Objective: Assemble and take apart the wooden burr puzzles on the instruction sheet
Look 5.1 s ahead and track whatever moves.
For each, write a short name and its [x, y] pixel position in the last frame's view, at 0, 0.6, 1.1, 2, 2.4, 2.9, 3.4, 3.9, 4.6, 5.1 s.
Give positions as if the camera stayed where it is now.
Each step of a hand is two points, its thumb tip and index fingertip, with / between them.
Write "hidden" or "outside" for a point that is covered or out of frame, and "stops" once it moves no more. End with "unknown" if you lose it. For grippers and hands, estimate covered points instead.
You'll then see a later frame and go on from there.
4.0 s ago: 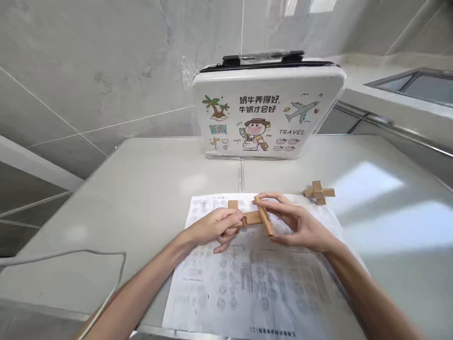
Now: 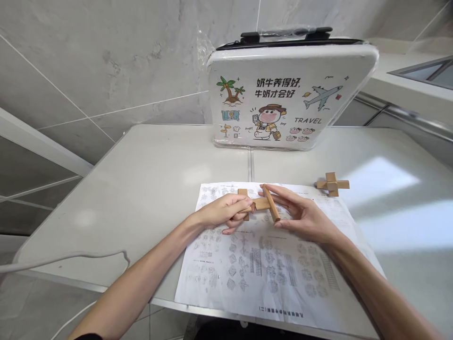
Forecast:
notched wooden puzzle slat: [259, 204] [268, 205] [251, 187] [241, 178] [242, 177] [240, 176] [246, 182] [252, 190] [252, 191] [257, 199]
slotted wooden puzzle slat: [270, 203] [265, 207] [252, 187] [242, 173] [242, 173] [241, 172] [249, 177] [249, 182] [251, 182] [264, 197]
notched wooden puzzle slat: [243, 204] [243, 204] [243, 204] [252, 207] [259, 200] [262, 198] [282, 177] [272, 185] [272, 188] [260, 193]
left hand: [258, 204]/[251, 215] [264, 203]/[259, 219] [250, 185]/[248, 199] [241, 178]/[248, 186] [242, 178]/[248, 184] [240, 179]/[248, 181] [246, 184]/[254, 190] [251, 191]/[261, 200] [252, 191]/[256, 203] [256, 200]/[262, 211]
right hand: [272, 228]/[264, 188] [268, 231]/[259, 191] [263, 221]/[265, 179] [249, 223]/[249, 210] [263, 206]/[261, 199] [263, 201]/[264, 203] [288, 180]/[275, 184] [280, 189]/[276, 192] [280, 190]/[275, 192] [272, 194]/[270, 198]

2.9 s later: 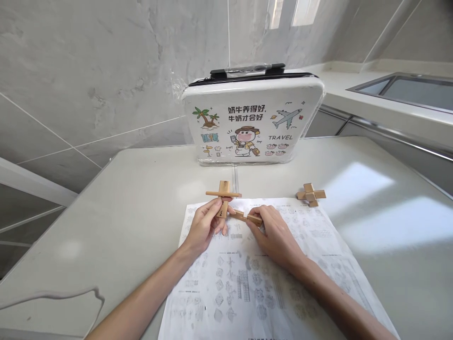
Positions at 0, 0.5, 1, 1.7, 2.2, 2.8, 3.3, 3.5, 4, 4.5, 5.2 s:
notched wooden puzzle slat: [224, 198] [230, 204] [236, 212] [235, 213] [241, 220] [243, 225] [248, 216] [249, 214] [280, 190] [290, 191] [286, 188]
slotted wooden puzzle slat: [224, 195] [232, 199] [232, 204] [233, 205] [247, 218] [247, 219] [252, 216] [252, 214] [278, 189] [287, 193] [286, 189]
notched wooden puzzle slat: [246, 218] [261, 197] [251, 207] [252, 209] [242, 216] [240, 217] [244, 212] [248, 209] [278, 189] [289, 190] [289, 188]
left hand: [223, 201]/[232, 202] [230, 206]/[238, 210] [235, 213]/[245, 220] [235, 213]/[241, 225] [239, 223]/[247, 233] [243, 239]/[243, 248] [239, 223]/[241, 239] [236, 214]/[236, 237] [234, 209]/[238, 228] [235, 210]/[238, 228] [238, 213]/[237, 229]
right hand: [250, 220]/[251, 222] [268, 199]/[259, 202] [261, 209]/[259, 212] [261, 210]/[258, 211] [254, 215]/[254, 218] [252, 218]/[250, 224] [257, 218]/[253, 228] [252, 224]/[255, 240] [275, 196]/[274, 199] [283, 194]/[282, 192] [273, 198]/[271, 199]

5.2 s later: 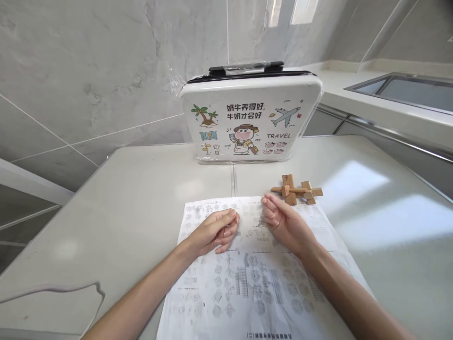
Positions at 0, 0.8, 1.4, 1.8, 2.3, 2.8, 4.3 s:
left hand: [237, 211]/[236, 227] [236, 214]/[230, 221] stops
right hand: [272, 196]/[269, 197] [261, 199]/[261, 205] [261, 198]/[261, 205] [259, 198]/[259, 205] [259, 198]/[259, 205] [258, 198]/[258, 205] [255, 199]/[254, 205]

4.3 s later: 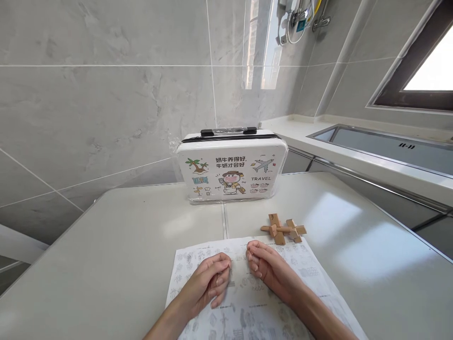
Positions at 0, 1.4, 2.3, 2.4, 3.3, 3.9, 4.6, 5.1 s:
small chunky wooden burr puzzle: [294, 230] [294, 229] [293, 226] [281, 234] [241, 278] [233, 270] [232, 267] [234, 255]
left hand: [230, 260]/[225, 272] [224, 254]/[222, 265] [227, 259]/[226, 267] [228, 262]/[228, 270] [241, 291]/[243, 259] [238, 291]/[230, 253] [238, 290]/[234, 255] [229, 269]/[224, 240]
right hand: [250, 246]/[251, 251] [299, 228]/[298, 245] [288, 229]/[277, 240] [273, 237]/[264, 246] [237, 300]/[254, 323] [237, 277]/[238, 276] [242, 267]/[238, 266] [246, 259]/[243, 259]

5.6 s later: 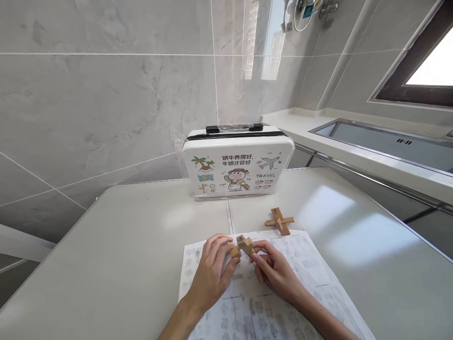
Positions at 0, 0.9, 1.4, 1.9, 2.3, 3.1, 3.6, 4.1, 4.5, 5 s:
small chunky wooden burr puzzle: [242, 247] [242, 252] [238, 249] [236, 250] [237, 253] [233, 261] [208, 246] [202, 247] [200, 247] [197, 247]
left hand: [235, 259]/[239, 251] [239, 263]/[238, 260] [231, 252]/[226, 256] [221, 252]/[218, 259] [237, 271]/[234, 253] [244, 273]/[239, 245] [217, 247]/[215, 236] [208, 246]/[209, 238] [223, 252]/[227, 245] [241, 273]/[248, 276]
right hand: [254, 253]/[249, 253] [252, 259]/[248, 255] [252, 262]/[252, 261] [254, 258]/[260, 260] [251, 257]/[258, 259] [247, 266]/[242, 265] [251, 264]/[248, 270] [253, 264]/[249, 271] [252, 259]/[250, 267] [270, 233]/[266, 240]

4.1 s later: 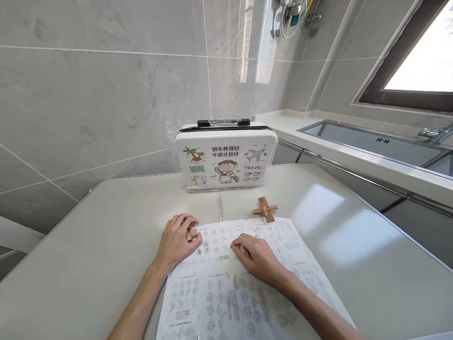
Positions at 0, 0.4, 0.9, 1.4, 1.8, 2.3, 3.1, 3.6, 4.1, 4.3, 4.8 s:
notched wooden puzzle slat: [265, 210] [265, 210] [265, 210] [265, 210] [265, 210] [260, 210] [236, 252] [235, 248] [231, 242] stops
slotted wooden puzzle slat: [265, 212] [265, 212] [265, 212] [265, 210] [265, 211] [260, 211] [233, 259] [233, 254] [228, 248] [229, 249] [231, 253]
notched wooden puzzle slat: [266, 210] [266, 210] [266, 210] [265, 208] [265, 208] [261, 209] [235, 255] [229, 250] [226, 246] stops
left hand: [197, 232]/[198, 225] [210, 235]/[213, 229] [225, 253]/[231, 255] [230, 260]/[236, 262] [230, 260]/[235, 263] [230, 260]/[234, 262] [231, 288]/[238, 237] [243, 281]/[229, 230] [239, 265]/[224, 227] [241, 268]/[226, 229] [245, 274]/[231, 231]
right hand: [238, 247]/[234, 253] [237, 242]/[235, 249] [254, 218]/[250, 225] [266, 211]/[260, 215] [267, 212]/[266, 213] [260, 215]/[261, 220] [246, 262]/[259, 270] [241, 243]/[250, 257] [244, 238]/[237, 233] [237, 244]/[234, 245] [238, 242]/[235, 244]

